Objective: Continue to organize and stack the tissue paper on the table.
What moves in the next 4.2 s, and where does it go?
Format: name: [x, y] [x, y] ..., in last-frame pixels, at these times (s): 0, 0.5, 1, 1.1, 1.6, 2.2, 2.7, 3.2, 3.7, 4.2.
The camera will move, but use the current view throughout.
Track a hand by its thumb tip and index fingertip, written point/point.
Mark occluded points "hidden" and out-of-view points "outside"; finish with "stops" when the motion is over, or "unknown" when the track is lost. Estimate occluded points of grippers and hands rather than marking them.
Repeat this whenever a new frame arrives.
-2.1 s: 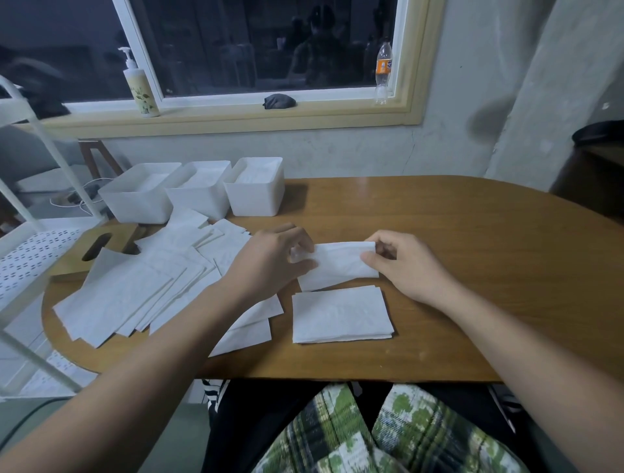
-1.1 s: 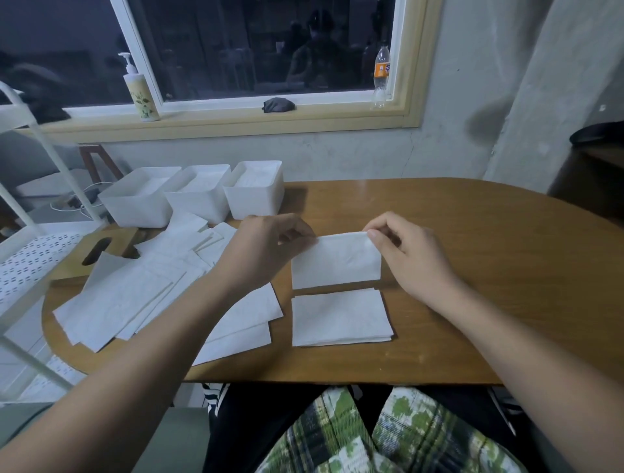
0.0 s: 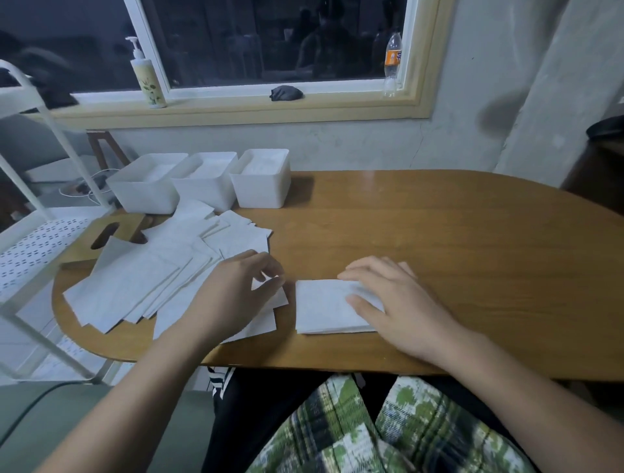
white tissue sheet: [249, 297] [249, 297] [238, 294] [234, 289] [244, 279] [337, 288] [341, 302] stops
white tissue sheet: [242, 323] [242, 323] [242, 323] [242, 323] [242, 323] [242, 323] [236, 319] [230, 315] [228, 329] [235, 343]
left hand: [280, 278]/[281, 280] [245, 310]/[249, 306] [230, 305]/[237, 295] [227, 299]/[234, 278] [212, 280]/[209, 274] [301, 280]/[285, 289] [313, 292]/[290, 281] [255, 322]/[249, 313] [244, 373]/[244, 352] [208, 359]/[213, 347]
right hand: [351, 293]/[340, 278] [302, 336]/[296, 289] [291, 311]/[287, 273] [283, 305]/[278, 265] [288, 261]/[290, 267] [371, 266]/[375, 268] [374, 289]/[372, 275] [328, 310]/[322, 303] [264, 368]/[262, 333] [280, 346]/[275, 348]

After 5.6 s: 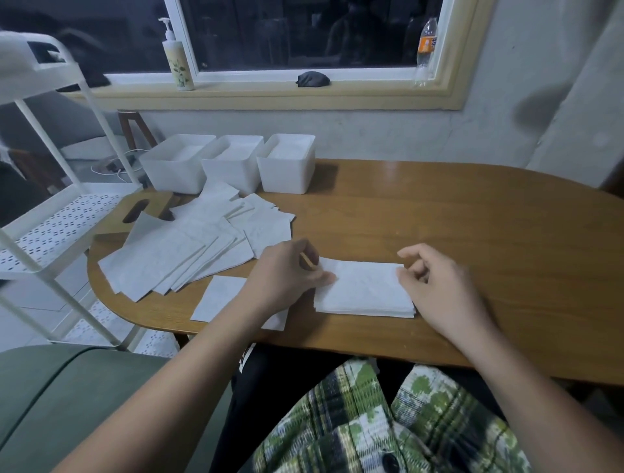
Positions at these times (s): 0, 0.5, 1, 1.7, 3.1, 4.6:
white tissue sheet: [239, 303] [248, 304] [246, 305] [294, 288] [363, 285] [363, 285]
white tissue sheet: hidden hidden [263, 229] [263, 229] [266, 231] [340, 234]
left hand: [335, 274]/[315, 265] [267, 299]/[258, 291] [242, 341]/[230, 321] [259, 280]/[250, 288] [283, 243]/[281, 240] [304, 260]/[295, 262]
right hand: [401, 270]/[398, 261] [341, 300]/[336, 290] [278, 353]/[274, 320] [336, 277]/[338, 278] [375, 286]/[373, 284] [379, 220]/[381, 229]

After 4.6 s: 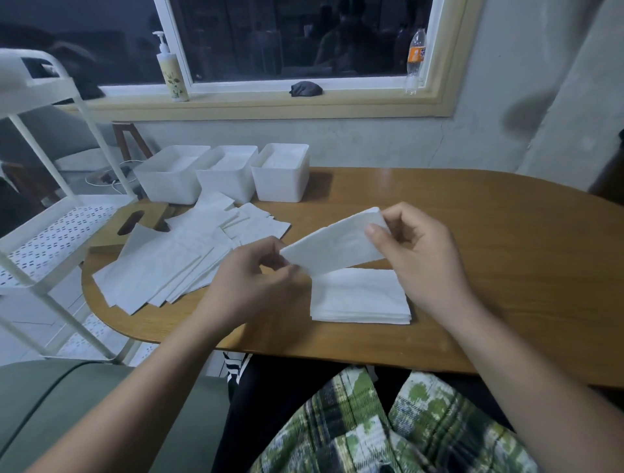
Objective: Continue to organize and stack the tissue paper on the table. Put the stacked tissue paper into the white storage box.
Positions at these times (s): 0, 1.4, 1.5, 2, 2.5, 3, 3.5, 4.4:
stack of white tissues: [360, 296] [360, 296] [360, 296] [359, 295] [353, 272] [352, 274] [322, 229] [226, 158]
white tissue sheet: [334, 243] [360, 292] [358, 292] [359, 292] hidden hidden hidden hidden
left hand: [299, 269]/[290, 271] [332, 260]/[321, 261] [339, 271]/[327, 266] [339, 288]/[331, 271] [331, 273]/[325, 256] [347, 265]/[329, 256] [293, 222]/[289, 223] [207, 158]/[205, 162]
right hand: [372, 228]/[375, 237] [388, 280]/[395, 271] [380, 285]/[390, 270] [376, 293]/[389, 260] [375, 280]/[378, 254] [368, 282]/[369, 257] [344, 222]/[342, 216] [235, 151]/[239, 145]

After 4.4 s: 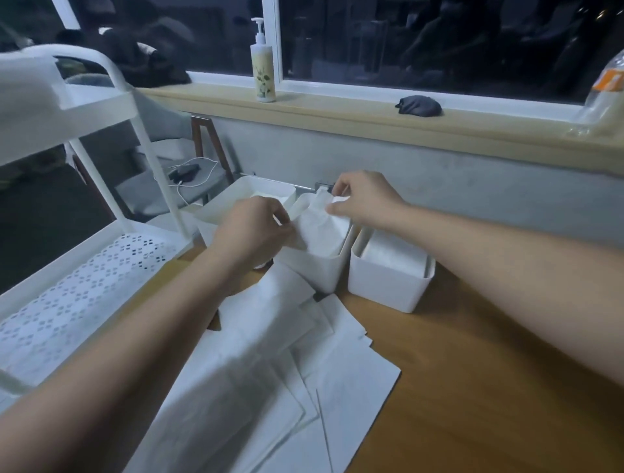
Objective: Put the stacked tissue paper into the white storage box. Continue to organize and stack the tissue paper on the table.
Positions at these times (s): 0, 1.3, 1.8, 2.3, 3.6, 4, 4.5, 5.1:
white tissue sheet: [353, 395] [353, 395] [348, 400] [389, 420] [414, 449] [414, 449] hidden hidden
white tissue sheet: hidden hidden hidden [276, 443] [304, 460] [383, 456] [408, 423] [393, 423]
left hand: [291, 224]/[287, 229] [309, 278]/[309, 269] [324, 398]/[331, 383] [281, 384]/[289, 362] [336, 456]/[334, 434] outside/[400, 449] [353, 442]/[341, 430] [357, 440]/[336, 417]
right hand: [329, 209]/[336, 200] [348, 282]/[340, 269] [389, 411]/[375, 403] [424, 452]/[427, 444] [415, 452]/[407, 405] [424, 436]/[424, 438] [448, 390]/[448, 375] [427, 397]/[432, 381]

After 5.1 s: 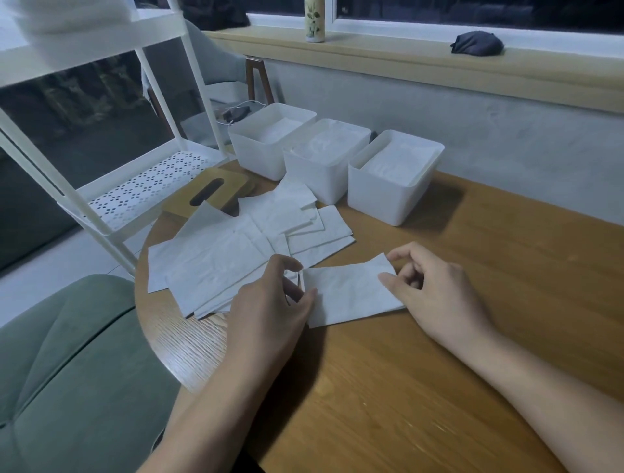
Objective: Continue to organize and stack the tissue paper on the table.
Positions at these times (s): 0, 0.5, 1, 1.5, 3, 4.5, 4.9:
white tissue sheet: [216, 268] [216, 268] [213, 261] [238, 276] [347, 291] stops
white tissue sheet: hidden hidden hidden hidden [233, 279] [257, 273] [268, 288]
left hand: [316, 288]/[302, 268] [295, 284]/[287, 268] [226, 285]/[226, 285] [208, 281]/[214, 268] [313, 285]/[299, 263] [229, 268]/[233, 268] [257, 278]/[259, 278]
right hand: [383, 276]/[390, 264] [378, 282]/[383, 261] [349, 294]/[346, 284] [357, 286]/[353, 278] [376, 278]/[382, 252] [371, 281]/[367, 275] [354, 289]/[354, 265]

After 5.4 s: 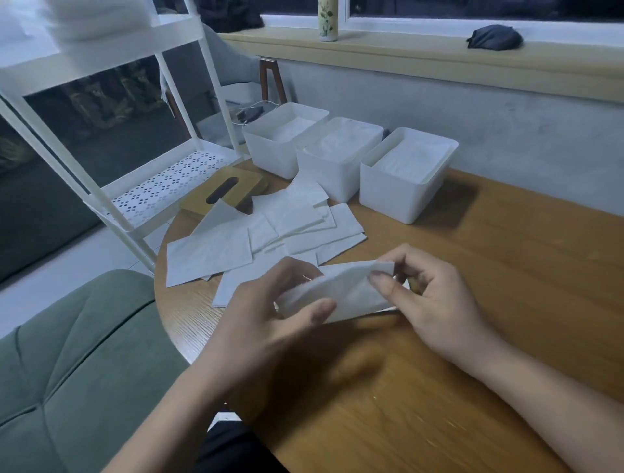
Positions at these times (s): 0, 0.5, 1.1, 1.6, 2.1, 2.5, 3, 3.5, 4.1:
white tissue sheet: [336, 291] [358, 283] [356, 289] stops
white tissue sheet: [255, 276] [255, 276] [255, 276] [271, 281] [271, 263] [271, 271] [272, 272] [271, 260] [328, 264]
left hand: [330, 299]/[320, 286] [320, 284]/[309, 264] [307, 279]/[300, 267] [270, 267]/[265, 260] [255, 249]/[256, 243] [274, 252]/[273, 239] [284, 249]/[276, 243] [269, 238]/[264, 221] [327, 250]/[330, 247]
right hand: [374, 277]/[376, 282] [390, 265]/[395, 256] [390, 278]/[392, 254] [363, 302]/[359, 296] [363, 302]/[358, 296] [363, 302]/[358, 296] [363, 302]/[358, 296] [362, 301]/[358, 294] [369, 280]/[386, 230]

